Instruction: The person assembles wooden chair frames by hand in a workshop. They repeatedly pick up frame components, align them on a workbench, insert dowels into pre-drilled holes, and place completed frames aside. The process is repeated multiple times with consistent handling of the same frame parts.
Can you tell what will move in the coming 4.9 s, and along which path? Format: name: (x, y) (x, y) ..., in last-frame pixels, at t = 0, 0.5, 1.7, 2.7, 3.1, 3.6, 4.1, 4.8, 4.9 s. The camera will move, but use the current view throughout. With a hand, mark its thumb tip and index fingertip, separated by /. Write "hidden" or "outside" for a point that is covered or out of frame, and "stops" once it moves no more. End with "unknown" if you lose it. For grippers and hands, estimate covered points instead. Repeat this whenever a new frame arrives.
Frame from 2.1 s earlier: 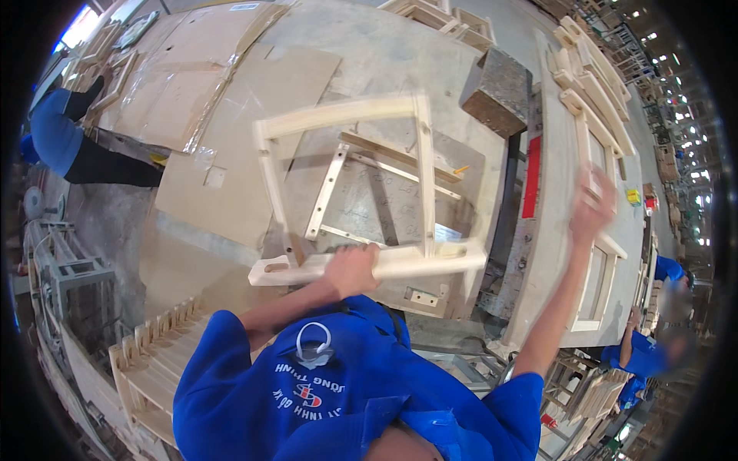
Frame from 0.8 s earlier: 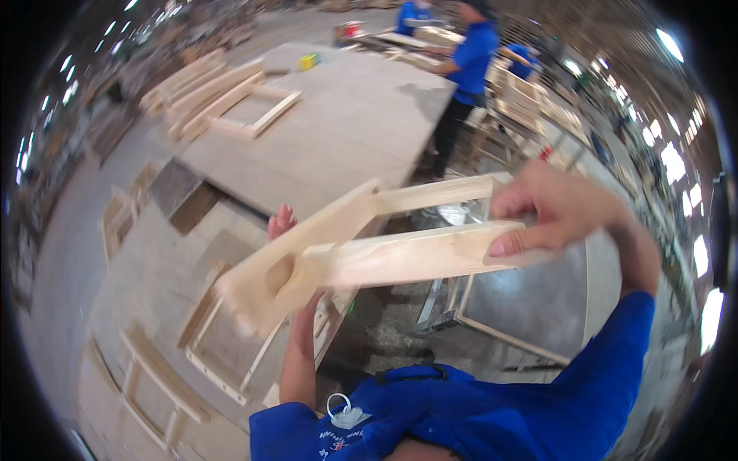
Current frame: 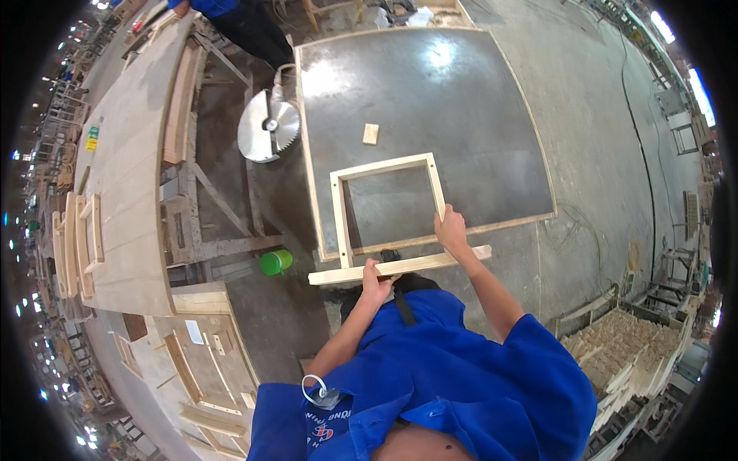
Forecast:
wooden chair frame: (390, 217) (391, 213) (391, 211) (385, 182) (191, 318) (210, 372) (217, 365) stops
left hand: (372, 257)/(379, 259) (384, 257)/(387, 265) (335, 174)/(330, 181) (368, 208)/(359, 210) (193, 427)/(172, 396) (260, 418)/(262, 416) (261, 412)/(262, 410) (212, 389)/(209, 402) (213, 388)/(210, 401)
right hand: (433, 212)/(443, 211) (434, 199)/(445, 196) (440, 211)/(446, 218) (422, 245)/(414, 253) (276, 271)/(280, 260) (211, 347)/(213, 334) (215, 342)/(216, 331) (165, 364)/(176, 373) (166, 365)/(171, 374)

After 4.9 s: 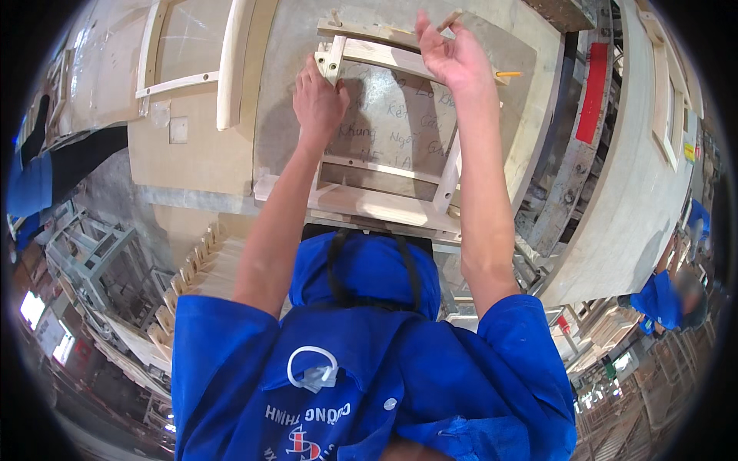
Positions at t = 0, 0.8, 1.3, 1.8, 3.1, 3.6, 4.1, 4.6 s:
thin wooden dowel: (445, 23) (367, 94) (357, 93) (360, 83) (357, 87) (357, 92) (352, 115) (448, 120)
right hand: (454, 23)/(429, 21) (363, 131)/(360, 148) (347, 115)/(349, 129) (349, 111)/(350, 128) (354, 103)/(360, 119) (353, 101)/(349, 116) (346, 138)/(346, 150) (447, 145)/(447, 162)

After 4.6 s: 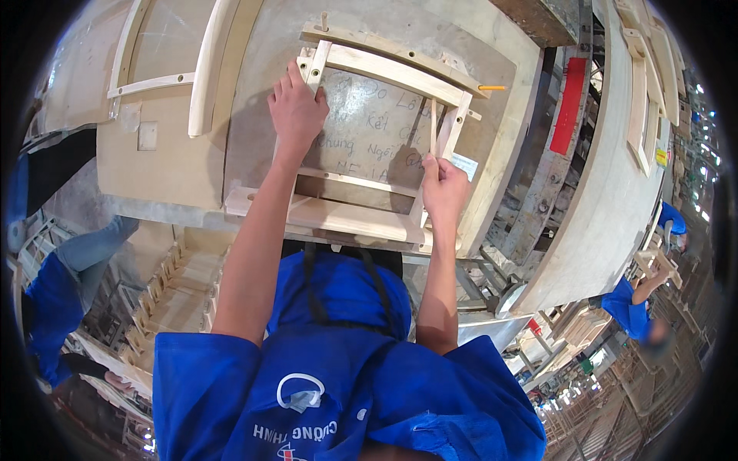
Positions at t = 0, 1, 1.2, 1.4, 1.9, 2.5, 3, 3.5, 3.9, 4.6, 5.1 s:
wooden chair frame: (371, 141) (368, 145) (374, 139) (374, 143) (374, 137) (369, 145) (363, 141) (374, 150) (466, 146) hidden hidden
thin wooden dowel: (434, 133) (423, 122) (421, 119) (419, 121) (397, 139) (414, 87) (430, 40) (425, 35) stops
left hand: (319, 91)/(291, 62) (333, 94)/(307, 69) (319, 92)/(293, 63) (317, 92)/(291, 61) (317, 93)/(290, 61) (321, 91)/(299, 60) (357, 239)/(351, 202) (347, 229)/(344, 210) (369, 254)/(376, 226) (448, 335)/(494, 315) (440, 316)/(484, 296)
right hand: (428, 158)/(427, 175) (419, 143)/(414, 141) (409, 134)/(411, 145) (407, 134)/(414, 147) (387, 172)/(396, 177) (419, 94)/(415, 102) (436, 40)/(423, 44) (454, 141)/(472, 142) (532, 203)/(532, 196) (622, 314)/(628, 294) (626, 312)/(631, 291)

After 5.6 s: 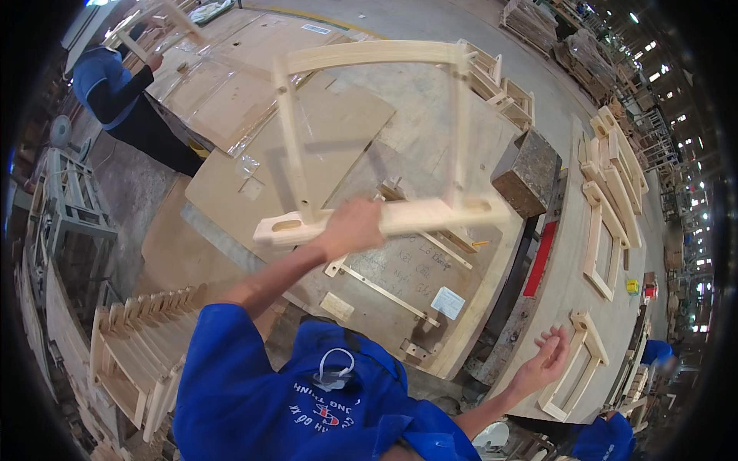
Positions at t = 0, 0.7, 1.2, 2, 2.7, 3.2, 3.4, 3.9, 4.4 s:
wooden chair frame: (375, 144) (326, 138) hidden hidden (367, 199) stops
wooden chair frame: (574, 369) (574, 369) (574, 369) (574, 369) (569, 380) (492, 426) (478, 416) (513, 444) outside
left hand: (379, 231)/(376, 213) (353, 156)/(352, 160) (409, 138)/(408, 123) (544, 374)/(560, 372) (533, 391)/(539, 386) (415, 440)/(427, 439) (473, 422)/(498, 415) (536, 440)/(552, 445) unknown
right hand: (553, 339)/(561, 328) (492, 409)/(494, 410) (467, 427)/(464, 430) outside outside (449, 454)/(442, 444) (440, 442)/(434, 441) (456, 438)/(454, 436) outside

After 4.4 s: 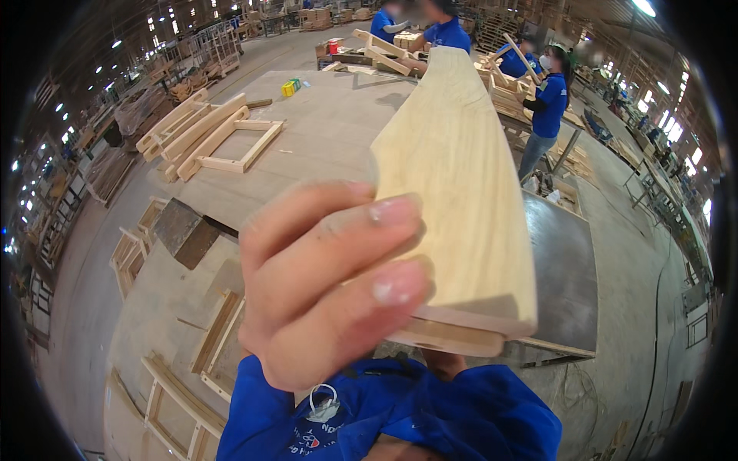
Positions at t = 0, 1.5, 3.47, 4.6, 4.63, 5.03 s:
wooden chair frame: (450, 219) (465, 213) (483, 237) (435, 256) (438, 264) (495, 278)
left hand: (457, 326)/(424, 247) (421, 210)/(481, 94) (433, 89)/(433, 62) (410, 232)/(409, 228) (407, 239)/(407, 236) (477, 294)/(482, 273)
right hand: (404, 222)/(402, 225) (412, 231)/(408, 233) (414, 231)/(408, 235) (487, 279)/(477, 277) (490, 284)/(479, 282) (536, 301)/(532, 300)

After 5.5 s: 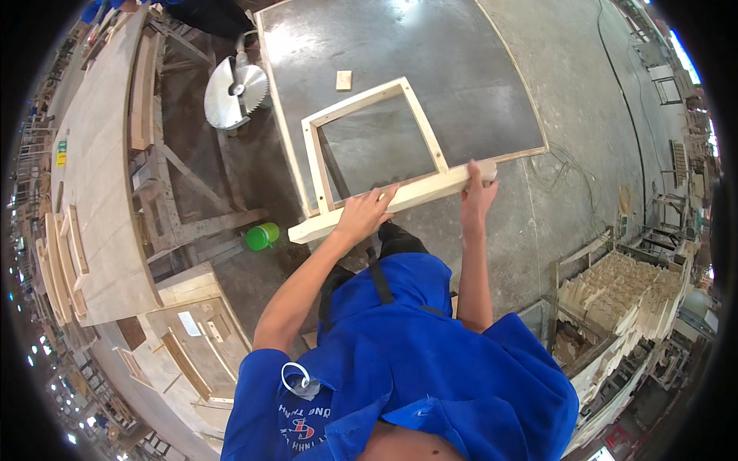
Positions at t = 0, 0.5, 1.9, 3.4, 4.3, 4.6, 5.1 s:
wooden chair frame: (375, 156) (379, 156) (378, 148) (219, 164) (219, 363) (215, 358) (222, 361)
left hand: (394, 220)/(397, 186) (389, 210)/(396, 193) (344, 166)/(325, 126) (177, 261)/(206, 243) (281, 405)/(282, 400) (272, 394)/(272, 391) (274, 399)/(277, 396)
right hand: (474, 164)/(483, 167) (466, 173)/(462, 175) (413, 139)/(431, 113) (298, 210)/(296, 213) (214, 334)/(213, 320) (204, 328)/(204, 316) (207, 335)/(206, 324)

